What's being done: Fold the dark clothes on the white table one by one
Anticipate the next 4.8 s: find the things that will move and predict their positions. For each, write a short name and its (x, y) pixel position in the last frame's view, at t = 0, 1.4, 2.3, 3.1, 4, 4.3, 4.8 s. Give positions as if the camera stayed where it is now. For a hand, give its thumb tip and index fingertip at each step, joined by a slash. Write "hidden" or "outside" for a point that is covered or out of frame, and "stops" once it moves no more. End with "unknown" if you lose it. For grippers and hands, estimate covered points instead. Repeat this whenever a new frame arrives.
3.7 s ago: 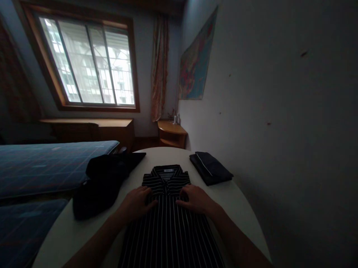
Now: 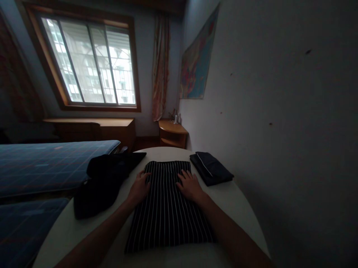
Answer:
black shirt with white stripes: (167, 203) (172, 179) (170, 192) (172, 212) (169, 212) (169, 212) (168, 208)
left hand: (147, 183)/(151, 175) (145, 200)/(147, 188) (166, 233)/(174, 225) (164, 209)/(163, 190) (155, 185)/(154, 182) (154, 181)/(154, 179) (156, 174)/(155, 173)
right hand: (175, 184)/(177, 176) (173, 212)/(167, 197) (178, 244)/(167, 237) (173, 193)/(171, 180) (179, 179)/(181, 175) (181, 178)/(184, 179) (182, 173)/(183, 172)

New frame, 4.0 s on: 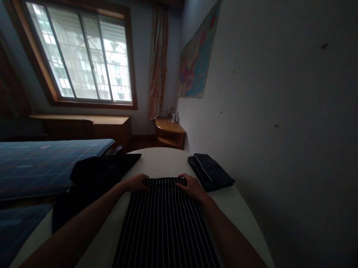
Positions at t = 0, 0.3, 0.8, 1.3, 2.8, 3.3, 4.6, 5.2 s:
black shirt with white stripes: (165, 222) (165, 222) (164, 218) (165, 219) (168, 244) (167, 240) (161, 209) (162, 211)
left hand: (150, 191)/(149, 188) (149, 187)/(148, 184) (150, 179)/(150, 177) (149, 179)/(150, 174) (149, 259)/(163, 232) (159, 231)/(158, 207) (141, 195)/(143, 191) (140, 201)/(143, 193)
right hand: (176, 184)/(179, 179) (178, 183)/(182, 183) (179, 179)/(180, 176) (189, 178)/(189, 174) (183, 260)/(184, 238) (175, 231)/(181, 205) (167, 210)/(163, 195) (183, 195)/(185, 188)

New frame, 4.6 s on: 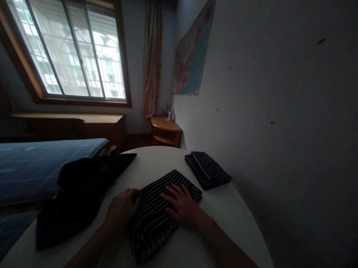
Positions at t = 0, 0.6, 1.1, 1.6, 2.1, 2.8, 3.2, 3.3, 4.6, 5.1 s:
black shirt with white stripes: (158, 211) (160, 212) (167, 215) (171, 219) (174, 214) (194, 178) (204, 162) (206, 161) (206, 170) (210, 169)
left hand: (137, 196)/(139, 193) (136, 204)/(139, 195) (138, 222)/(142, 197) (151, 217)/(154, 206) (160, 220)/(164, 197) (154, 208)/(154, 193) stops
right hand: (164, 212)/(160, 196) (180, 194)/(183, 187) (184, 206)/(193, 211) (186, 195)/(189, 191) (187, 192)/(180, 184) (193, 158)/(188, 152) (203, 143)/(198, 138) (205, 143)/(201, 139) (197, 159)/(202, 155) (183, 172)/(183, 171)

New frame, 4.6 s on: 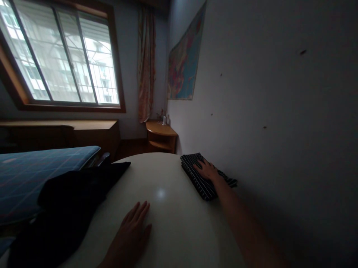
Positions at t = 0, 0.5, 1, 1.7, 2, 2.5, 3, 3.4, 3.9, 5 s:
black shirt with white stripes: (204, 176) (211, 185) stops
black garment: (81, 182) (81, 182) (81, 182) (89, 187) (106, 189) (140, 197) (153, 194) (149, 201) (171, 189) (151, 203)
dark navy garment: (49, 237) (49, 237) (49, 237) (49, 237) (49, 237) (49, 237) (49, 237) (49, 237) (49, 237) (92, 190)
left hand: (146, 224)/(149, 206) (148, 223)/(149, 205) (115, 202)/(113, 189) (85, 194)/(93, 190) (132, 219)/(138, 222) (134, 218)/(142, 196) (121, 214)/(127, 203) (143, 255)/(161, 233) (132, 218)/(134, 192) (97, 194)/(89, 175)
right hand: (194, 165)/(198, 160) (180, 181)/(180, 179) (171, 200)/(171, 190) (171, 200)/(171, 190) (167, 206)/(165, 191) (169, 205)/(165, 194) (187, 188)/(189, 174) (161, 239)/(153, 213) (202, 186)/(210, 172) (168, 222)/(169, 190)

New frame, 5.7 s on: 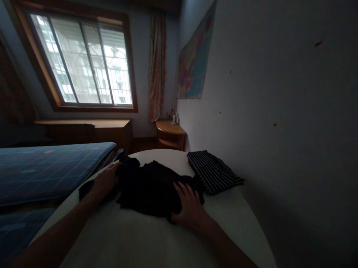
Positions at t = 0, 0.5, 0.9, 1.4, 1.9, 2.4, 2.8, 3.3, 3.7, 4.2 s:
black garment: (159, 191) (156, 191) (158, 184) (167, 201) (170, 203) (171, 210) (173, 203) (169, 196) (168, 197) (165, 193)
dark navy garment: (106, 179) (96, 188) (86, 196) stops
right hand: (172, 215)/(174, 183) (173, 206)/(175, 183) (176, 195)/(181, 186) (176, 190)/(181, 210) (173, 198)/(178, 191) (174, 186)/(176, 186) (191, 153)/(191, 154) (193, 153)/(191, 148) (187, 159)/(184, 152) (186, 198)/(188, 184)

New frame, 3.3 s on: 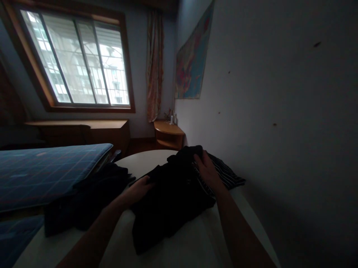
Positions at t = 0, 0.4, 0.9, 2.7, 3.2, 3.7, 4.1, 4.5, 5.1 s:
black garment: (171, 199) (169, 200) (166, 196) (163, 174) (163, 169) (169, 189) (167, 181) (168, 183) (164, 185)
left hand: (158, 184)/(157, 185) (156, 184)/(154, 184) (149, 194)/(146, 180) (144, 168)/(141, 161) (140, 169)/(141, 163) (142, 178)/(135, 161) (132, 172)/(131, 159) unknown
right hand: (195, 154)/(192, 149) (188, 160)/(185, 153) (187, 200)/(188, 185) (189, 163)/(199, 152) (193, 162)/(192, 159) (189, 172)/(198, 155) (204, 163)/(202, 158) (199, 166)/(198, 160) (188, 211)/(179, 194)

